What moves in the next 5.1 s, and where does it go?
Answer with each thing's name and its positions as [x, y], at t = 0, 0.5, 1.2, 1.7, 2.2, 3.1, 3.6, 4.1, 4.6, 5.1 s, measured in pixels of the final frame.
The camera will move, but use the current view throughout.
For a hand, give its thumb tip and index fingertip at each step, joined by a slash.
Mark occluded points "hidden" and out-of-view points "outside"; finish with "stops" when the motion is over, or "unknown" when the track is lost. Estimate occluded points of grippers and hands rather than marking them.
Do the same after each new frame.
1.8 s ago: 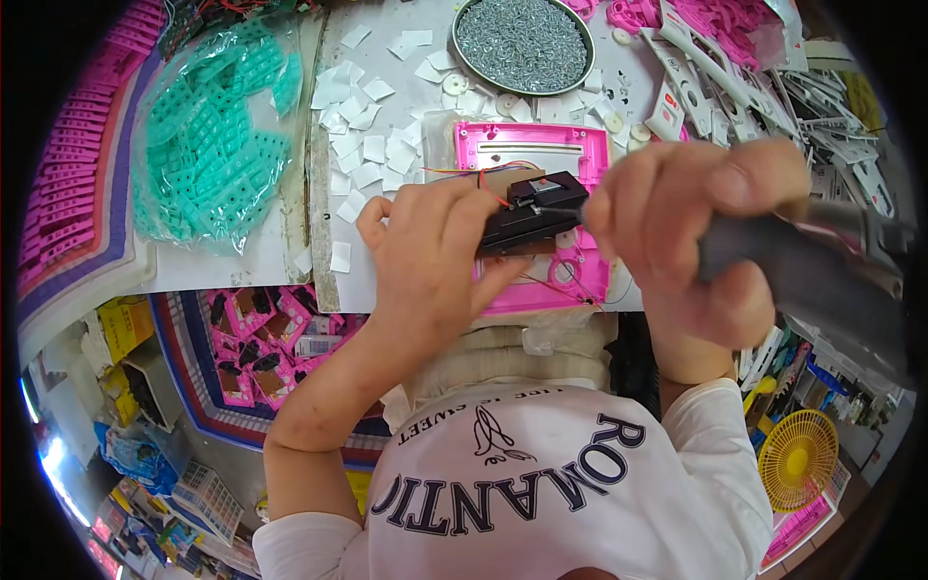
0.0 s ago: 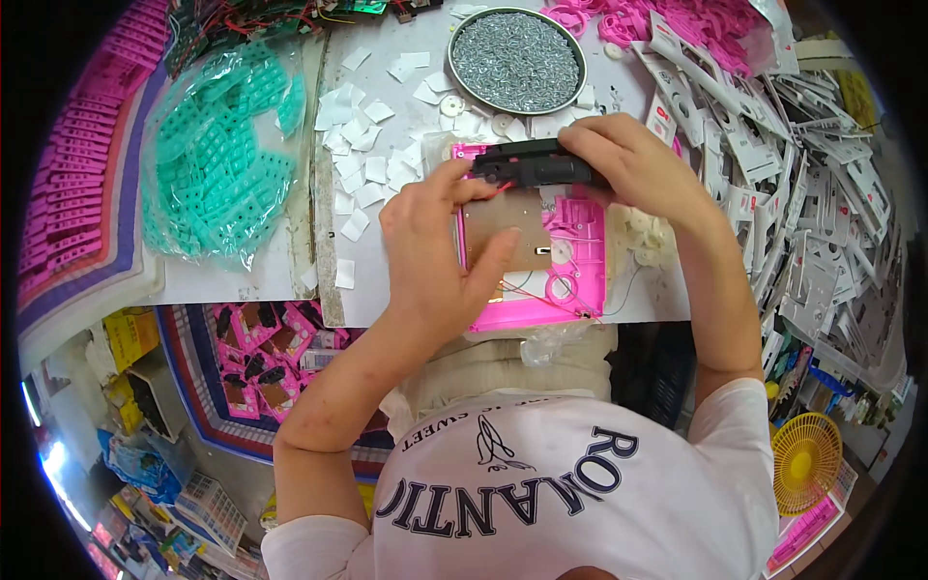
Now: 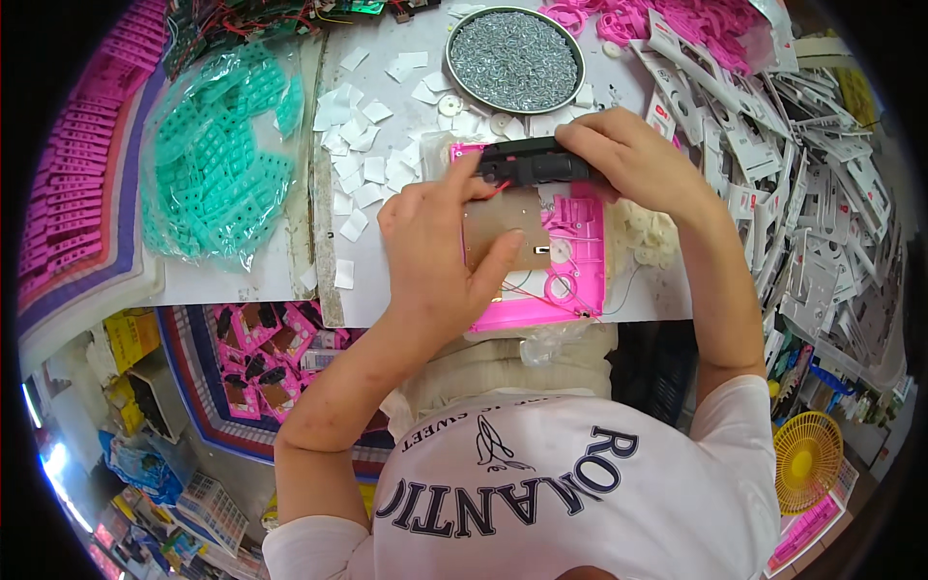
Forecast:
grey electric screwdriver: hidden hidden [794, 111] [754, 74] [804, 214] [742, 107] [747, 61] [772, 92] [791, 120] [805, 144]
black plastic motor module: [534, 162] [518, 163] [537, 160] [537, 160] [537, 160] [558, 168] [558, 168] [257, 377] hidden hidden
pink housing with brown circuit board: [531, 239] [531, 239] [531, 239] [531, 239] [531, 239] [531, 239] [540, 243] [267, 418] hidden hidden
pink spoked plastic wheel: hidden hidden hidden hidden hidden hidden hidden hidden outside [537, 247]
left hand: [514, 241]/[476, 168] [509, 238]/[496, 167] [504, 72]/[496, 63] [532, 70]/[509, 53] [569, 206]/[571, 197] [537, 187]/[553, 166] [538, 189]/[552, 151] [247, 408]/[234, 355] [472, 199]/[485, 174] [544, 260]/[528, 278]
right hand: [567, 139]/[589, 153] [568, 187]/[552, 147] [706, 103]/[677, 8] [729, 57]/outside [811, 253]/[822, 132] [618, 99]/[631, 79] [696, 40]/outside [615, 69]/[607, 49] [525, 11]/outside [561, 273]/[575, 219]

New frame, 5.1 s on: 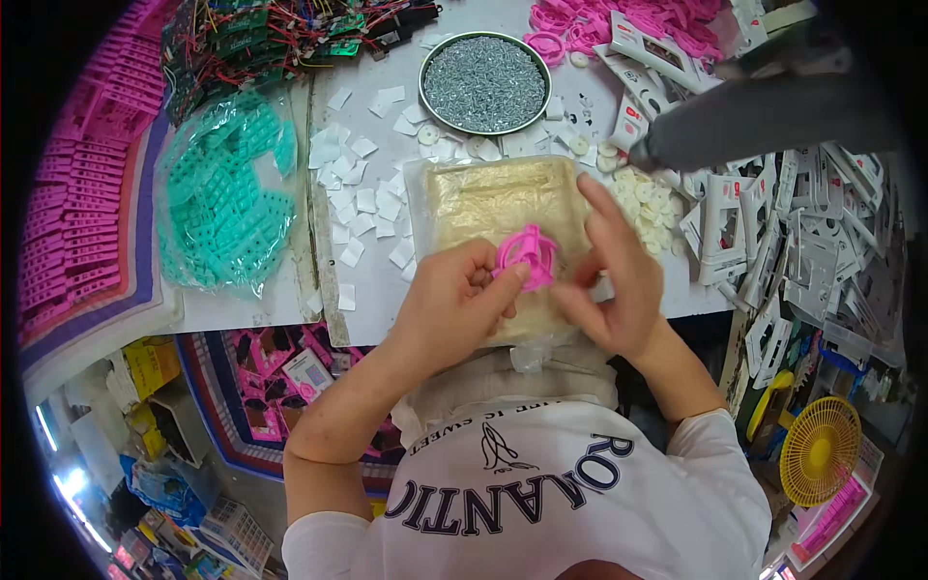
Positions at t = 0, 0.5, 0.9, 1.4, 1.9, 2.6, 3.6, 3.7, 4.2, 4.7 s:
pink front panel with keypad grid: hidden hidden hidden hidden hidden [421, 233] [487, 181] [471, 189] [436, 235] [447, 247]
white printed faceplate: hidden hidden hidden hidden hidden [715, 18] [490, 224] [478, 224] [416, 266] [418, 283]
left hand: [525, 269]/[513, 287] [531, 329]/[536, 278] [456, 295]/[477, 226] [120, 63]/[102, 83] unknown
right hand: [541, 280]/[546, 227] [545, 237]/[555, 232] [561, 239]/[566, 233] [580, 273]/[574, 238] [632, 249]/[633, 227] [724, 41]/[720, 34] [585, 208]/[586, 147] [577, 208]/[565, 157] [504, 207]/[458, 206] [498, 222]/[460, 232]

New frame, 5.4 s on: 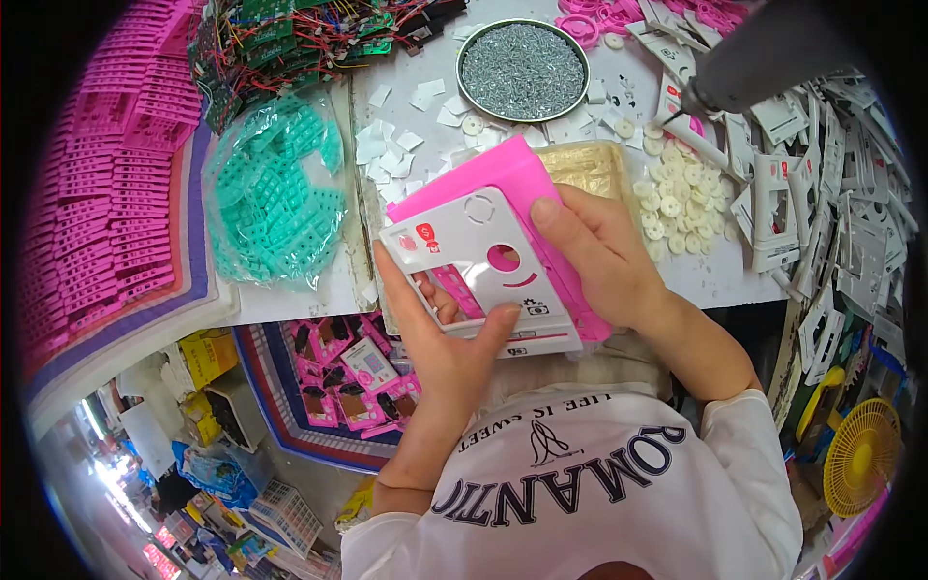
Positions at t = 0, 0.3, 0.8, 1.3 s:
pink front panel with keypad grid: [496, 244] [500, 241] [480, 221] [487, 210]
white printed faceplate: [478, 273] [484, 266] [466, 246] [454, 234]
left hand: [507, 307]/[381, 240] [511, 304]/[393, 238] [483, 264]/[366, 208] [448, 238]/[397, 192]
right hand: [532, 207]/[508, 230] [533, 202]/[501, 221] [531, 220]/[495, 205] [549, 343]/[515, 238]

